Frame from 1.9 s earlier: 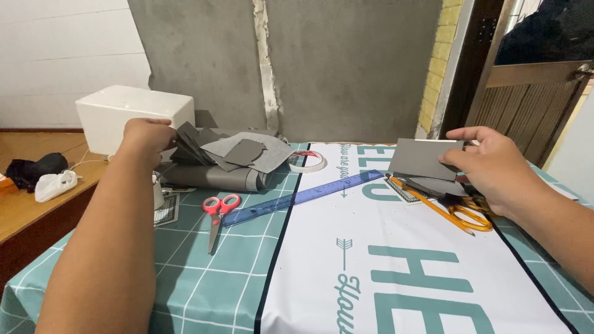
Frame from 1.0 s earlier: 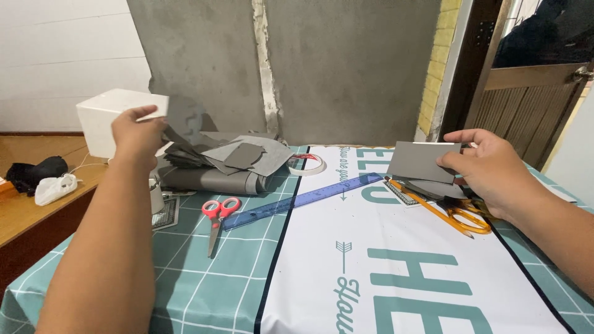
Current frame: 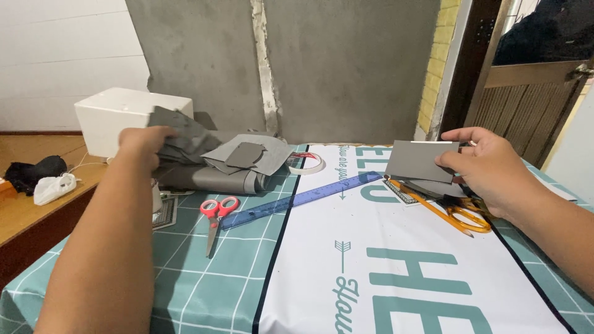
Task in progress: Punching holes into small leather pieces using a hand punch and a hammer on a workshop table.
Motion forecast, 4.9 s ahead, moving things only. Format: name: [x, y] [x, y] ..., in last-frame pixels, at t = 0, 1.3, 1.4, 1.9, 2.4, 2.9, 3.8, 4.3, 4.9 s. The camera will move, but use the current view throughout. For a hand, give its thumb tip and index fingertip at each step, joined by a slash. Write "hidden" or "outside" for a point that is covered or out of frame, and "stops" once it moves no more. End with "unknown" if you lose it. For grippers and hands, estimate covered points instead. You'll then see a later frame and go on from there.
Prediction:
gray rectangular leather pad: [421, 161] [407, 224] stops
stack of gray leather cutouts: [183, 135] [342, 151] [353, 158] [351, 166] [298, 116] [197, 152] [200, 159] stops
gray heart-shaped leather piece: hidden hidden hidden [400, 150] [400, 152] [372, 241] [356, 241] [363, 241] [337, 232]
gray heart-shaped leather piece: hidden hidden hidden [419, 130] [427, 140] [415, 262] [400, 163] [399, 174] [393, 160]
left hand: [181, 130]/[161, 137] [328, 157]/[327, 145] [339, 162]/[337, 152] [338, 159]/[328, 157] [286, 117]/[264, 104] [199, 147]/[182, 150] [287, 115]/[280, 106] [358, 258]/[367, 205] [340, 217]/[322, 211]
right hand: [437, 157]/[441, 140] [392, 195]/[393, 185] [392, 177]/[399, 181] [419, 150]/[420, 147] [432, 142]/[435, 141] [405, 214]/[380, 218] [418, 154]/[419, 147] [417, 166]/[412, 159] [424, 183]/[413, 190]

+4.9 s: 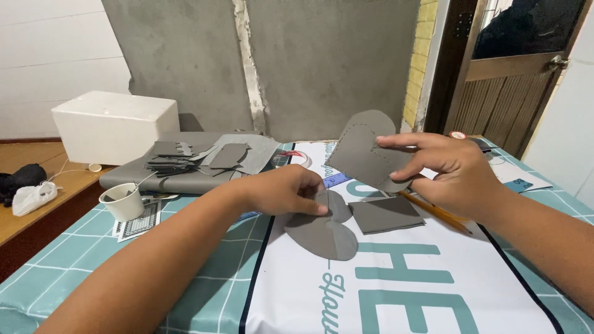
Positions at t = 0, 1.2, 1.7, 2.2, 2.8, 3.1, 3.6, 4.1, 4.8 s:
gray rectangular leather pad: [386, 214] [386, 214] [386, 214] [383, 210] [399, 170] [383, 203] [373, 216] [373, 218] [373, 221]
gray heart-shaped leather piece: [324, 227] [336, 232] [336, 232] [334, 226] [332, 222] [364, 237] [361, 241] [373, 246] [371, 248]
gray heart-shaped leather piece: [371, 151] [181, 127] [179, 145] stops
left hand: [326, 212]/[308, 207] [174, 117]/[155, 110] [240, 127]/[230, 110] [328, 223]/[323, 231] [317, 216]/[318, 203] [343, 238]/[349, 206] [333, 229]/[340, 220] [351, 251]/[351, 223] [343, 230]/[351, 228]
right hand: [406, 174]/[396, 182] [371, 207]/[352, 177] [381, 217]/[372, 185] [388, 230]/[364, 186] [405, 154]/[410, 152] [385, 183]/[375, 180] [378, 217]/[369, 195] [380, 224]/[368, 205] [385, 229]/[377, 224]

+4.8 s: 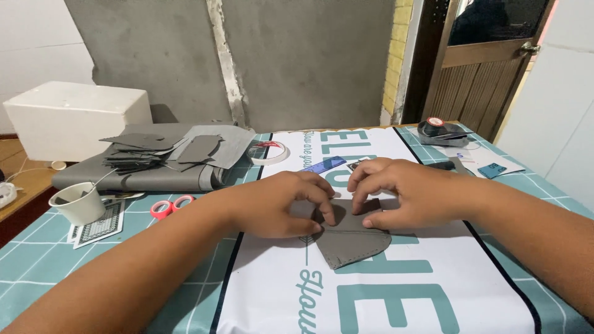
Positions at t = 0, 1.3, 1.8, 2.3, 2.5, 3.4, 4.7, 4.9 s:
gray rectangular leather pad: [351, 216] [315, 222] stops
steel pronged hand punch: hidden hidden [531, 210] [531, 210] [518, 205] [370, 180] [335, 212] [333, 214]
left hand: [321, 225]/[330, 223] [254, 144]/[255, 138] [230, 145]/[228, 145] [260, 165]/[268, 155] [313, 201]/[325, 193] [332, 238]/[334, 219] [320, 246]/[329, 230] [318, 246]/[328, 228]
right hand: [364, 221]/[356, 217] [422, 124]/[420, 131] [450, 163]/[480, 169] [504, 208]/[513, 197] [496, 193]/[506, 195] [363, 204]/[357, 204] [334, 235]/[327, 244] [331, 238]/[323, 247]

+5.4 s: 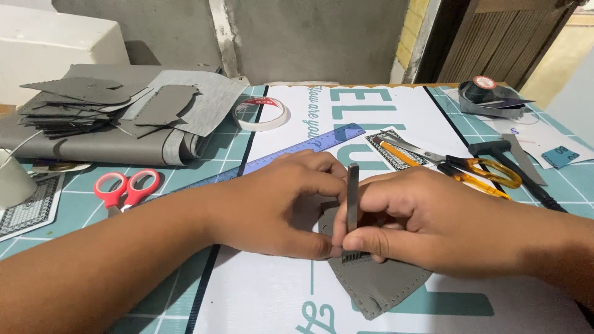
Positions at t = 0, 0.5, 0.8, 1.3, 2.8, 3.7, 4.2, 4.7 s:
steel pronged hand punch: [352, 211] [354, 210] [354, 211] [353, 210] [349, 208] [361, 215] [345, 199] [347, 189]
left hand: [334, 255]/[339, 235] [334, 255]/[343, 230] [333, 254]/[344, 229] [335, 254]/[343, 232] [336, 254]/[341, 233] [333, 218]/[354, 209] [343, 153]/[356, 168] [326, 232]/[327, 224]
right hand: [349, 243]/[334, 251] [351, 242]/[338, 250] [351, 243]/[339, 250] [350, 243]/[340, 249] [346, 241]/[337, 252] [353, 249]/[343, 250] [340, 226]/[332, 231] [342, 215]/[333, 219]

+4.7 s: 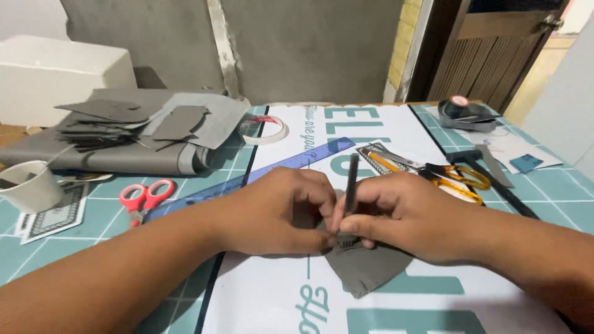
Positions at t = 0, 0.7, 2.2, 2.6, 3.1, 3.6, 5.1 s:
steel pronged hand punch: [350, 199] [369, 214] [362, 225] [362, 229] [356, 205] [350, 209] [344, 207]
left hand: [329, 243]/[329, 236] [341, 260]/[340, 251] [339, 260]/[340, 251] [335, 260]/[342, 253] [350, 201]/[353, 188] [366, 223]/[340, 223] [357, 216]/[324, 214]
right hand: [345, 226]/[335, 230] [360, 248]/[343, 251] [354, 259]/[341, 259] [355, 263]/[340, 262] [350, 242]/[342, 243] [355, 292]/[357, 260] [458, 211]/[495, 226]

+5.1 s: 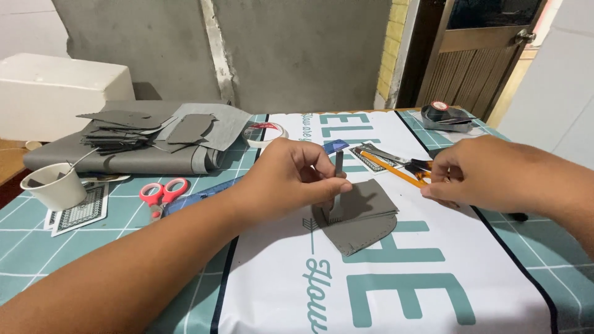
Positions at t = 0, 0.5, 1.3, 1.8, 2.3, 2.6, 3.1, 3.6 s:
left hand: [348, 190]/[324, 189] [349, 188]/[324, 188] [343, 187]/[335, 187] [345, 187]/[337, 186] [344, 187]/[337, 187] [349, 188]/[326, 187] stops
right hand: [423, 191]/[451, 200] [403, 183]/[423, 191] [353, 215]/[350, 212] [353, 217]/[347, 210] [353, 217]/[346, 210] [376, 181]/[368, 177] [422, 172]/[461, 176] [479, 197]/[511, 193]

